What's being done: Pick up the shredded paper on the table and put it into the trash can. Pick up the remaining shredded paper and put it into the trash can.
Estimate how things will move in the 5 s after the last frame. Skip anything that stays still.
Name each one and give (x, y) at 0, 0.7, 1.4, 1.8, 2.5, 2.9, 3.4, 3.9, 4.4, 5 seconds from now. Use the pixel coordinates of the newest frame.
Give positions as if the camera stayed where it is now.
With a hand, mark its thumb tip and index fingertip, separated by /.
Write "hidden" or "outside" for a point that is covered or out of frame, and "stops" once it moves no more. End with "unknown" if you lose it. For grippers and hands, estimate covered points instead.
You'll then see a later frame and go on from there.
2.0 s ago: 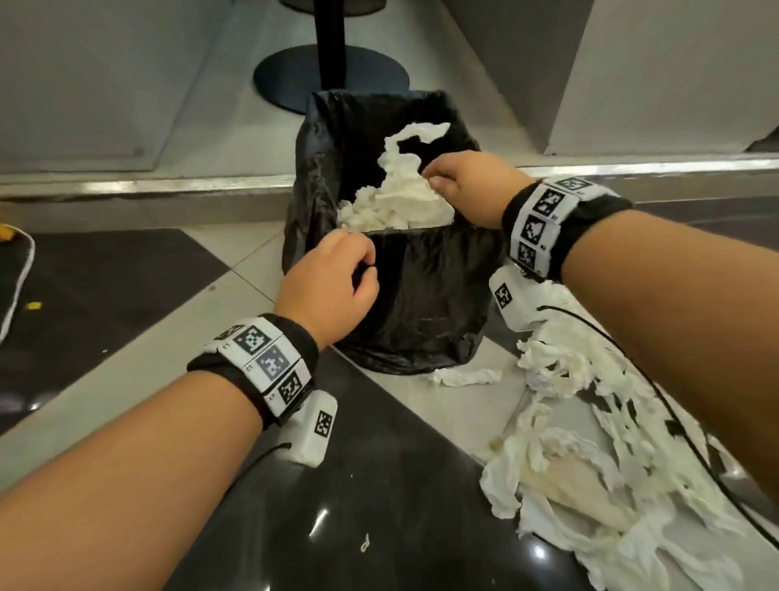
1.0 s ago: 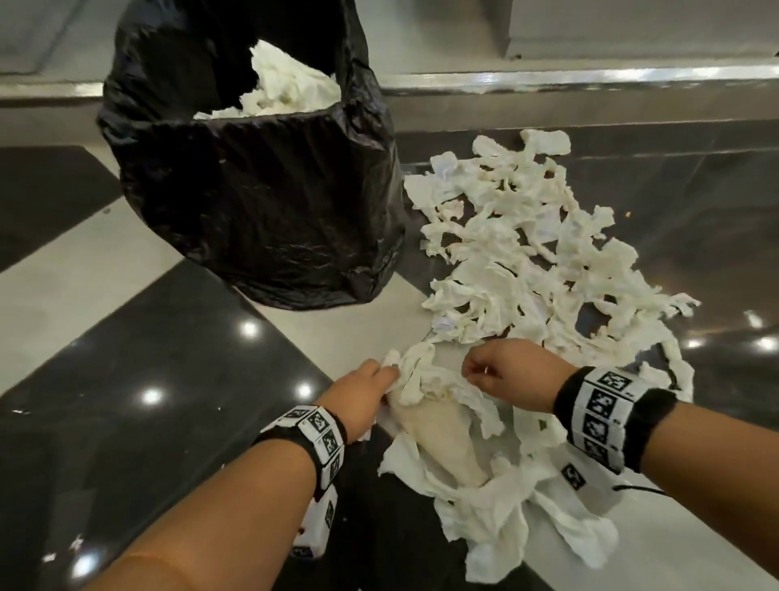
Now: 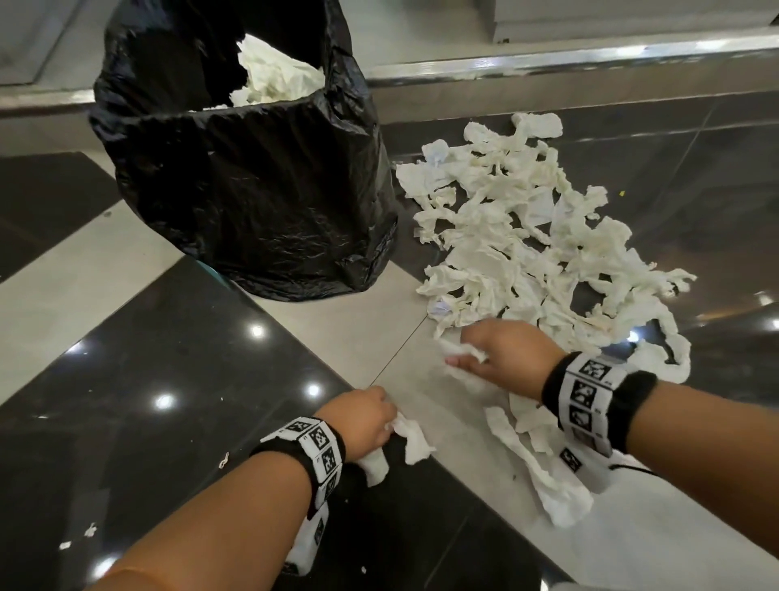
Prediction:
white and beige shredded paper bunch: (396, 441) (450, 363) (410, 337) (409, 335) outside (243, 75) (243, 75) hidden hidden hidden
large white shredded paper bunch: (517, 408) (519, 433) (501, 303) (479, 284) outside outside (256, 62) stops
white shredded paper bunch: hidden hidden hidden hidden (555, 366) (555, 366) (555, 366) (555, 366) (539, 321) (471, 312)
white shredded paper bunch: hidden hidden hidden hidden hidden hidden (643, 334) (643, 334) (643, 334) (618, 324)
left hand: (392, 428)/(382, 419) (444, 348)/(446, 329) (402, 334)/(400, 331) (418, 348)/(413, 289) outside (233, 28)/(234, 36) outside (568, 396)/(610, 348) (532, 301)/(541, 294) (478, 304)/(480, 269)
right hand: (448, 359)/(462, 358) (527, 424)/(506, 406) (489, 287)/(459, 257) (461, 277)/(468, 280) outside outside outside (643, 267)/(634, 262) (691, 383)/(595, 343) (605, 377)/(583, 350)

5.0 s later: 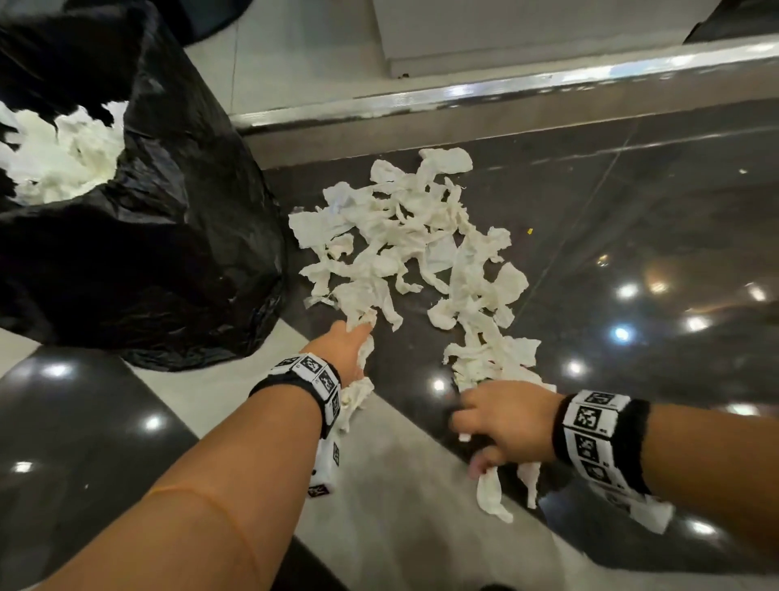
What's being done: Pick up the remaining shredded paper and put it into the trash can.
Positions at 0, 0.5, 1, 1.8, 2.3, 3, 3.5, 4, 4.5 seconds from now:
white shredded paper bunch: (353, 378) (356, 374) (355, 378) (271, 142) outside (25, 130) hidden hidden hidden
white shredded paper bunch: (499, 390) (487, 367) (497, 356) (447, 336) (453, 327) outside (60, 133) stops
white shredded paper bunch: hidden hidden (355, 287) (355, 287) (355, 287) (355, 287) (355, 287) (355, 287) (363, 306)
left hand: (360, 369)/(367, 328) (351, 343)/(346, 343) (346, 426)/(363, 355) (285, 167)/(274, 170) (62, 43)/outside outside outside (327, 180)/(342, 182) (344, 302)/(347, 300)
right hand: (463, 463)/(454, 425) (451, 407)/(448, 414) (489, 407)/(460, 370) (441, 339)/(432, 352) (434, 347)/(431, 328) outside (74, 72)/(20, 5) (461, 254)/(447, 244) (460, 325)/(458, 281)

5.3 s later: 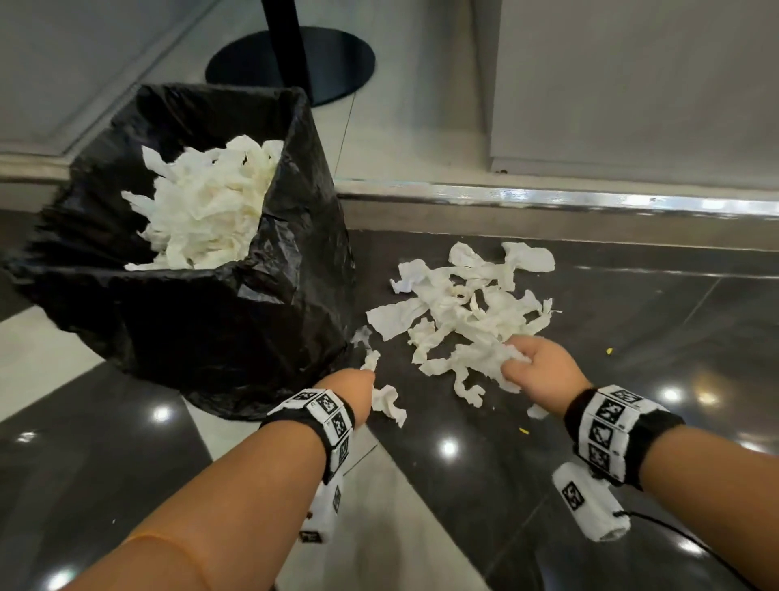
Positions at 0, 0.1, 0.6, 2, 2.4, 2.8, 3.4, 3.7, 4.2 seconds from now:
white shredded paper bunch: (380, 392) (389, 389) (394, 387) (417, 383) (397, 142) (271, 216) (282, 242) (282, 242) hidden
white shredded paper bunch: (493, 353) (495, 349) (495, 355) (503, 347) (521, 330) (547, 327) (511, 121) outside hidden
left hand: (355, 394)/(362, 386) (373, 393)/(378, 385) (369, 386)/(383, 364) (404, 364)/(406, 359) (368, 102)/(358, 88) (231, 212)/(243, 186) (242, 185)/(260, 162) (100, 50)/(97, 30) (221, 39)/(235, 24)
right hand: (506, 368)/(502, 370) (500, 351)/(515, 356) (490, 360)/(505, 366) (508, 365)/(495, 353) (517, 344)/(516, 345) (520, 345)/(522, 338) (452, 145)/(471, 141) outside (286, 95)/(301, 81)

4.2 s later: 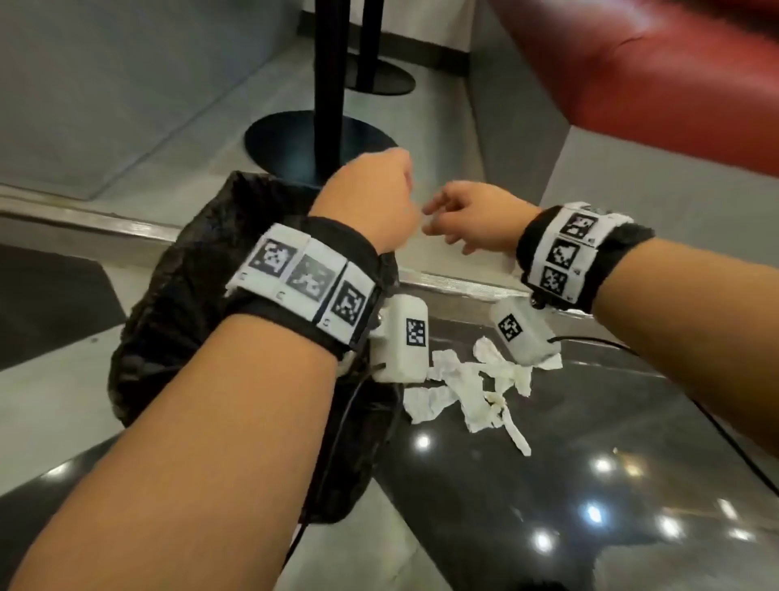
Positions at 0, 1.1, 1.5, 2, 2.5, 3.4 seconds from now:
small wad of white paper scraps: (450, 388) (463, 409) (422, 393) (445, 398) (487, 351) (425, 167)
small wad of white paper strips: (505, 372) (505, 372) (518, 372) (535, 362) (566, 374) (553, 291)
left hand: (397, 191)/(405, 178) (456, 407)/(461, 400) (426, 389)/(417, 393) (438, 400)/(438, 395) (470, 376)/(486, 353) (470, 143)/(477, 144)
right hand: (416, 227)/(420, 212) (516, 374)/(515, 338) (536, 368)/(521, 359) (526, 340)/(521, 335) (519, 342)/(530, 356) (526, 234)/(546, 244)

